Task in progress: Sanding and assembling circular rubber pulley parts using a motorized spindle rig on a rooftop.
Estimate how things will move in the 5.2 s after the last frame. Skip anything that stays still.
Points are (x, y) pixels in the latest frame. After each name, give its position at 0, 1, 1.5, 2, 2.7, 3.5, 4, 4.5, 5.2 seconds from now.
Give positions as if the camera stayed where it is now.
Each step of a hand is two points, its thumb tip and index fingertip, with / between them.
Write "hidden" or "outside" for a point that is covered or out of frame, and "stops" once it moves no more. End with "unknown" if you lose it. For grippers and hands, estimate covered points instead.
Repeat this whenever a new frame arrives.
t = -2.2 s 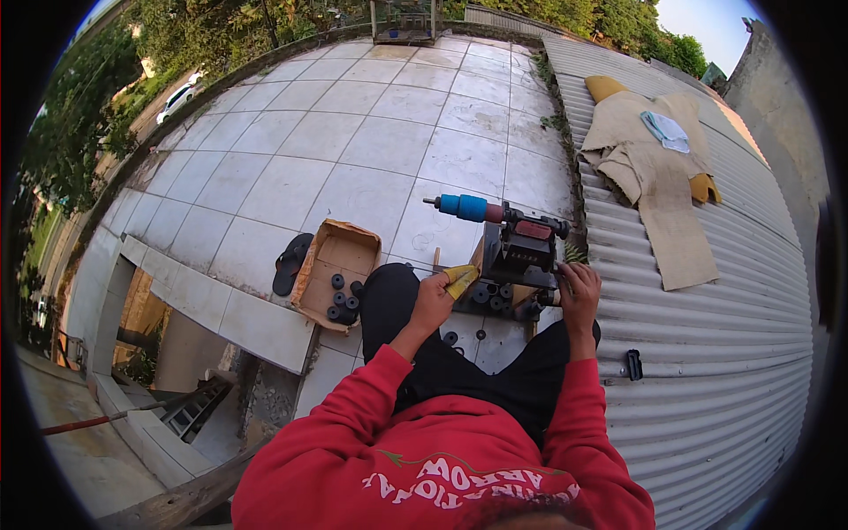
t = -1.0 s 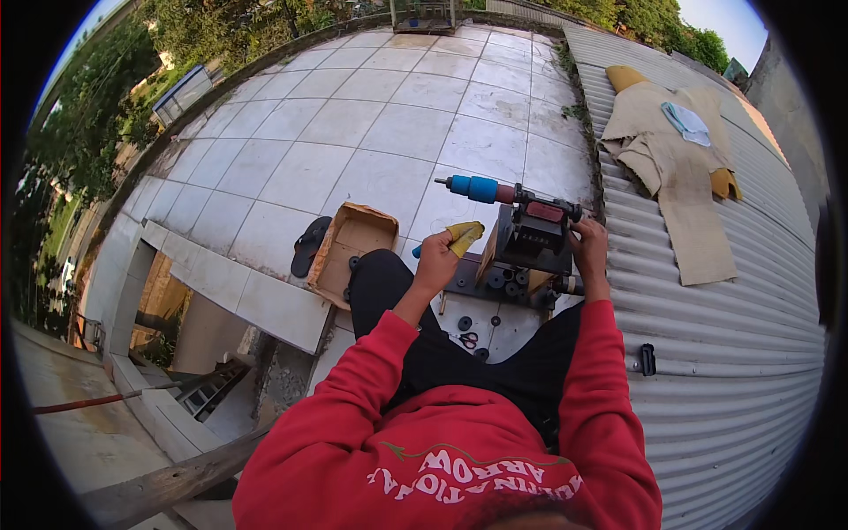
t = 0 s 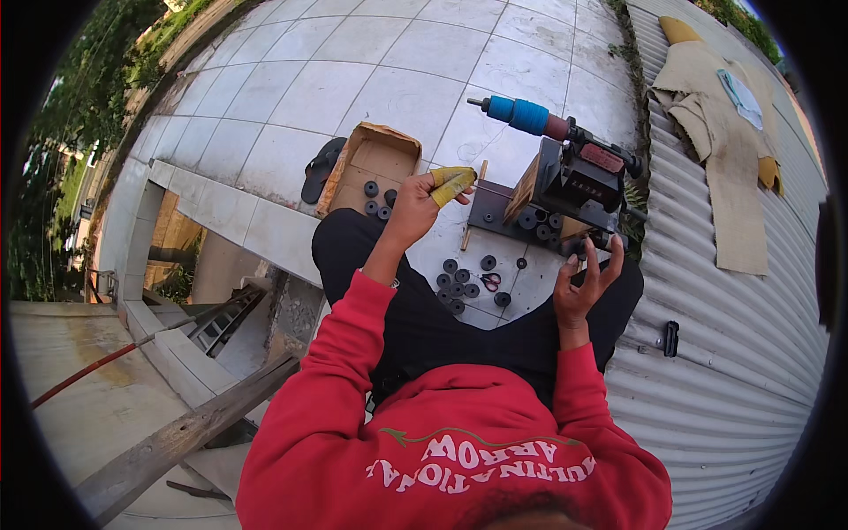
small black bobbin with blue thread: (440, 185) (440, 185) (390, 252) (469, 240) hidden hidden hidden hidden hidden
black crank handle of winding machine: (636, 215) (636, 215) (636, 215) (636, 215) (636, 215) (636, 215) (621, 217) (637, 168) (612, 214)
left hand: (463, 187)/(471, 178) (466, 268)/(472, 252) (490, 290)/(491, 268) (518, 292)/(527, 274) (493, 278)/(502, 268) (478, 230)/(487, 220) (473, 257)/(483, 245) (474, 245)/(484, 231) (483, 227)/(493, 216)
right hand: (584, 259)/(595, 237) (453, 229)/(442, 222) (401, 273)/(391, 269) (476, 259)/(477, 245) (524, 213)/(502, 210) (500, 280)/(501, 262) (616, 224)/(619, 204) (641, 181)/(642, 161) (612, 218)/(614, 204)

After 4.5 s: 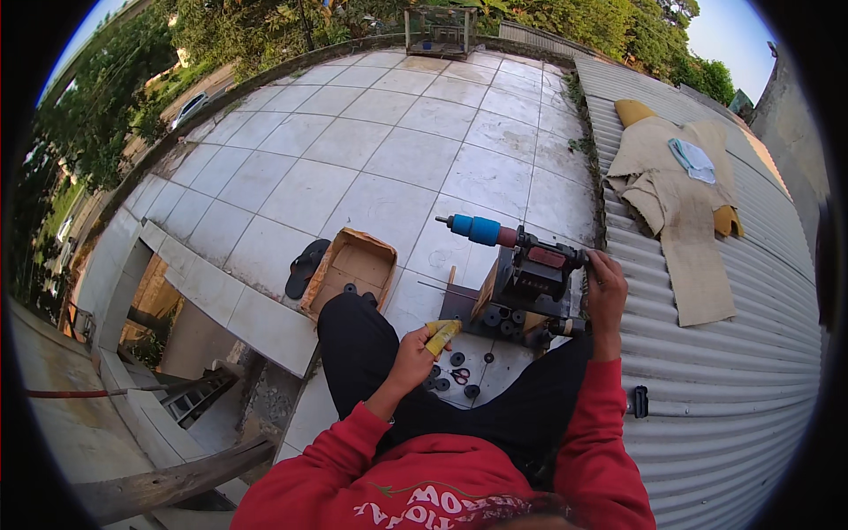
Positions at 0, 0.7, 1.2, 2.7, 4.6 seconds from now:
black crank handle of winding machine: (586, 258) (568, 301) (586, 253) (573, 293) (578, 277)
left hand: (445, 339)/(454, 327) (453, 323)/(462, 313) (455, 316)/(462, 307) unknown
right hand: (591, 268)/(591, 250) (569, 305)/(570, 292) (586, 256)/(585, 242) (568, 290)/(570, 280) (572, 273)/(575, 263)

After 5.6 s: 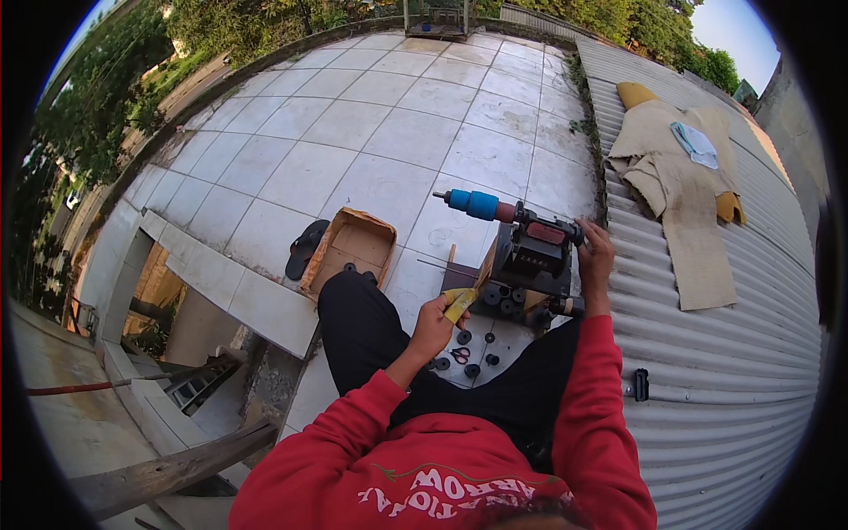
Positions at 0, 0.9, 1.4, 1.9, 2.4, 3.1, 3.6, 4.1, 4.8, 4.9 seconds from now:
black crank handle of winding machine: (583, 232) (589, 236) (572, 276) (575, 271) (586, 233) (584, 248) (593, 257) (584, 275) (586, 262) (588, 255)
left hand: (464, 304)/(471, 297) (462, 303)/(469, 295) (460, 298)/(468, 290) (462, 283)/(470, 272) (466, 285)/(474, 276) (469, 283)/(477, 273) (473, 257)/(482, 247) (479, 257)/(488, 248) (487, 236)/(495, 231) (489, 235)/(496, 231)
right hand: (580, 236)/(580, 221) (589, 239)/(590, 222) (567, 272)/(570, 259) (581, 276)/(581, 261) (584, 234)/(584, 217) (576, 250)/(578, 238) (579, 260)/(580, 244) (575, 275)/(577, 263) (589, 270)/(589, 254) (592, 263)/(591, 248)

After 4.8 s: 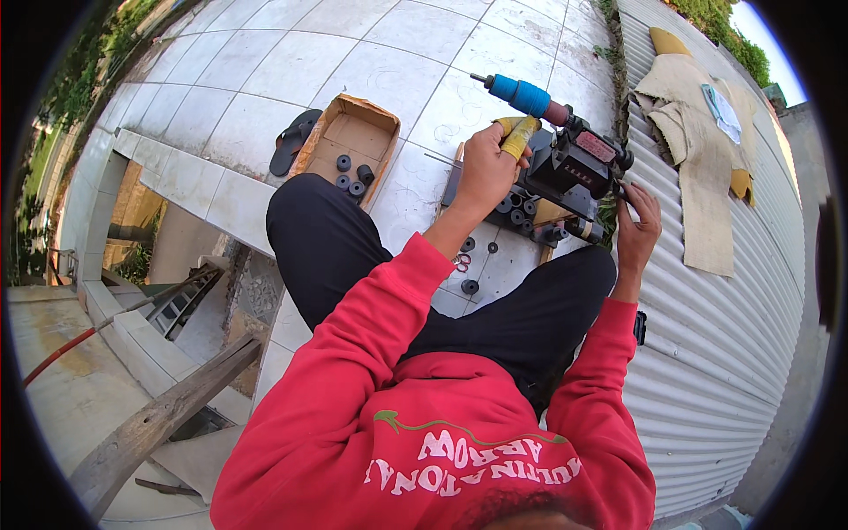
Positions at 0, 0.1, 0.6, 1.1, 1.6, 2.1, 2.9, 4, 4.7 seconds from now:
small black bobbin with blue thread: hidden hidden hidden (509, 165) (501, 169) (502, 173) (494, 187) hidden hidden
black crank handle of winding machine: (620, 189) (623, 183) (628, 162) (636, 167) stops
left hand: (524, 136)/(531, 133) (526, 136)/(533, 133) (523, 132)/(529, 130) (523, 132)/(529, 133) (516, 134)/(523, 133) (498, 156)/(504, 137) (507, 162)/(503, 132) (493, 172)/(492, 149) (518, 92)/(513, 90)
right hand: (621, 198)/(624, 182) (624, 193)/(628, 176) (625, 169)/(629, 153) (633, 178)/(643, 153) (512, 173)/(519, 153) (508, 175)/(514, 154) (501, 191)/(500, 178) (509, 136)/(506, 131) (515, 152)/(516, 144)

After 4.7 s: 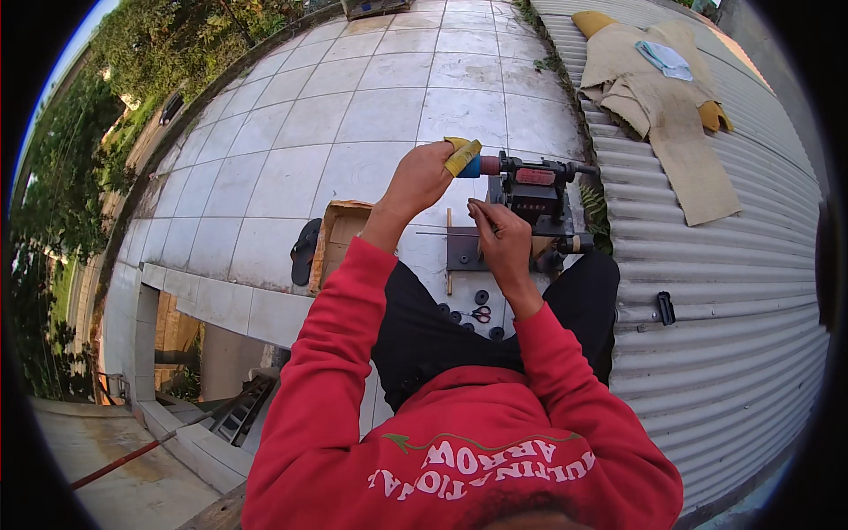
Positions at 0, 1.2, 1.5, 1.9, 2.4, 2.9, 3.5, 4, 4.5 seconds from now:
left hand: (458, 158)/(456, 156) (462, 148)/(457, 172) stops
right hand: (474, 211)/(473, 203) (473, 182)/(477, 183) (471, 183)/(474, 185) (470, 191)/(472, 190) (469, 189)/(475, 189) (467, 193)/(472, 193) (468, 198)/(470, 198) (473, 204)/(472, 202) (471, 230)/(479, 226)

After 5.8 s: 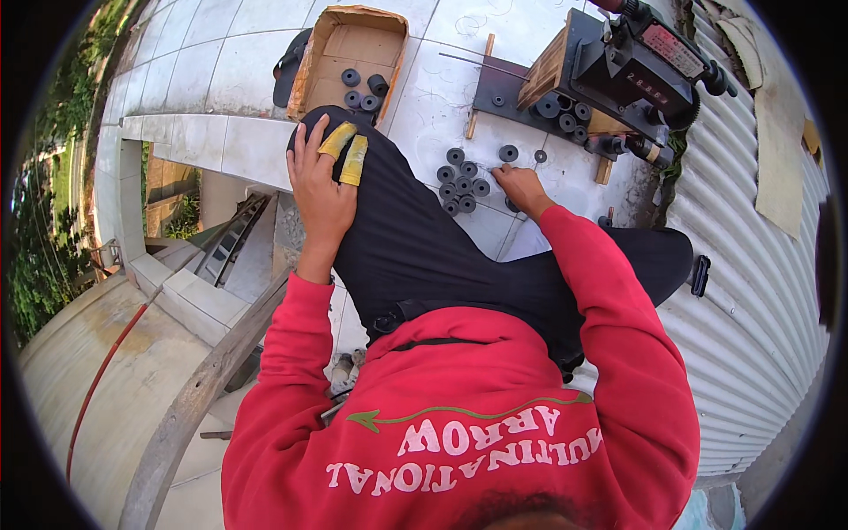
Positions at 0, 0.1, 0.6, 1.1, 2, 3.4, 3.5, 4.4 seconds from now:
red-handled scissors: (496, 172) (494, 169) (519, 173) (523, 177) (534, 183) (627, 160) (642, 132) (633, 73)
left hand: (352, 155)/(347, 133) (351, 153)/(344, 132) (378, 136)/(373, 117) (387, 125)/(377, 108) (380, 129)/(371, 109) (371, 129)/(364, 118) (375, 126)/(369, 115) (392, 122)/(388, 110)
right hand: (506, 180)/(500, 174) (502, 176)/(496, 170) (523, 177)/(518, 167) (528, 182)/(526, 176) (536, 188)/(532, 179) (638, 197)/(625, 153) (658, 165)/(642, 120) (645, 78)/(625, 53)

